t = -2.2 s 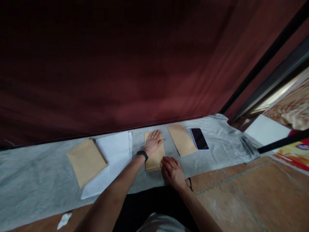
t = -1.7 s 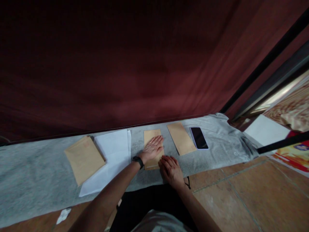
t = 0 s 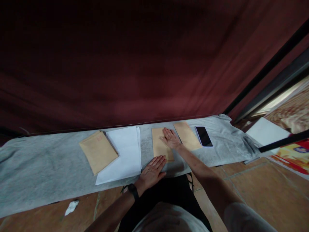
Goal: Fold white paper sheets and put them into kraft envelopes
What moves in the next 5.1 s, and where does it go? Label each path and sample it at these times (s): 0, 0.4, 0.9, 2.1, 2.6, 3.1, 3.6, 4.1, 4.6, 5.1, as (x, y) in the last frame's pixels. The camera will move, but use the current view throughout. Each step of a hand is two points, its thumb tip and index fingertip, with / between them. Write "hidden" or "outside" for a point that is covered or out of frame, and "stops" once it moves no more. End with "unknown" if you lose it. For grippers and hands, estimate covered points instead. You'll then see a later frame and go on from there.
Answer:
right hand: (163, 138)/(162, 130) (157, 149)/(153, 141) (159, 151)/(155, 144) (170, 160)/(167, 158) (169, 162)/(165, 157) (168, 170)/(166, 160) (171, 169)/(168, 160) stops

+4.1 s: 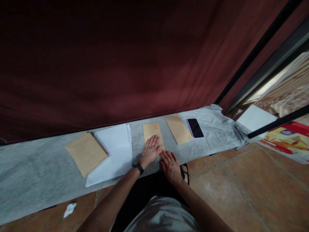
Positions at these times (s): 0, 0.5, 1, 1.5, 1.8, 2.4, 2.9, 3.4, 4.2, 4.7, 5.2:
left hand: (160, 147)/(159, 138) (161, 133)/(160, 126) (158, 151)/(160, 144) (156, 167)/(156, 155) (156, 167)/(155, 155) (154, 169)/(153, 156) (159, 162)/(158, 152) (161, 141)/(161, 134) (157, 157)/(159, 149) (155, 167)/(155, 156) (154, 167)/(152, 156)
right hand: (162, 163)/(159, 154) (162, 162)/(159, 154) (163, 163)/(159, 154) (160, 163)/(158, 155) (160, 163)/(158, 154) (155, 165)/(154, 155) (161, 162)/(159, 153) stops

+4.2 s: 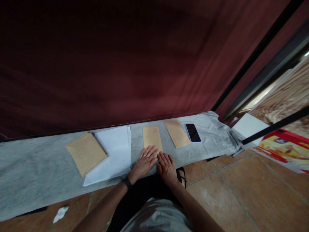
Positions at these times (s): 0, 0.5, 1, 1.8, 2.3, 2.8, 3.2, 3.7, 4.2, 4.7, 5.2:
kraft paper envelope: (152, 141) (152, 141) (152, 141) (152, 141) (152, 141) (153, 142) (152, 139) (159, 133) (152, 145) stops
left hand: (155, 159)/(158, 151) (153, 169)/(154, 158) (152, 169)/(150, 158) (155, 171)/(154, 159) (149, 161)/(149, 153) unknown
right hand: (159, 164)/(157, 156) (158, 165)/(156, 156) (159, 165)/(159, 156) (158, 167)/(155, 158) (157, 166)/(155, 157) (156, 165)/(154, 156) (159, 157)/(157, 150) (166, 149)/(161, 151) (160, 160)/(156, 152) (157, 161)/(155, 154) (157, 158)/(155, 153)

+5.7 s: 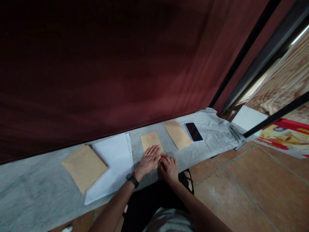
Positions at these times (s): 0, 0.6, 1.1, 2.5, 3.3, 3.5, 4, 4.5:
left hand: (159, 157)/(160, 149) (158, 178)/(158, 164) (157, 181)/(158, 167) (157, 184)/(157, 168) (156, 181)/(157, 167) (154, 177)/(155, 167) (151, 167)/(148, 158) (156, 161)/(152, 154)
right hand: (161, 164)/(159, 158) (162, 169)/(157, 162) (166, 171)/(163, 162) (150, 160)/(145, 154) (161, 177)/(157, 166) (162, 175)/(159, 165) (161, 175)/(158, 164) (165, 161)/(161, 157)

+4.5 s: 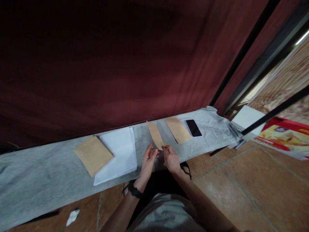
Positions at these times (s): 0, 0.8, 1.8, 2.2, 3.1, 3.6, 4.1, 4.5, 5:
left hand: (156, 151)/(153, 145) (156, 152)/(152, 146) (162, 134)/(163, 128) (164, 146)/(166, 139) (163, 166)/(164, 154) (164, 166)/(163, 154) (166, 169)/(164, 154) (166, 170)/(164, 154) (166, 170)/(163, 158)
right hand: (165, 152)/(161, 149) (165, 154)/(163, 154) (163, 161)/(160, 153) (163, 161)/(160, 154) (161, 145)/(159, 139) (160, 140)/(159, 134) (161, 145)/(161, 138) (162, 145)/(161, 138) (152, 154)/(148, 150)

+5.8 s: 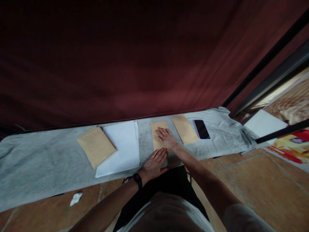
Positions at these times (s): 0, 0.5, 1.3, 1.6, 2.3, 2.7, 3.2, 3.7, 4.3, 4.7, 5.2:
left hand: (169, 170)/(168, 154) (168, 169)/(168, 154) (163, 166)/(160, 153) (170, 166)/(168, 152) (166, 170)/(163, 154) (165, 168)/(162, 154) (169, 151)/(168, 143) (170, 135)/(168, 129) (166, 164)/(166, 152) (166, 164)/(166, 154) (165, 166)/(164, 154)
right hand: (158, 138)/(156, 132) (165, 152)/(164, 142) (171, 161)/(170, 151) (171, 160)/(169, 151) (172, 161)/(171, 151) (167, 162)/(165, 153) (167, 162)/(166, 153) (166, 161)/(165, 151) (167, 161)/(166, 152) (167, 161)/(166, 152) (169, 160)/(168, 151)

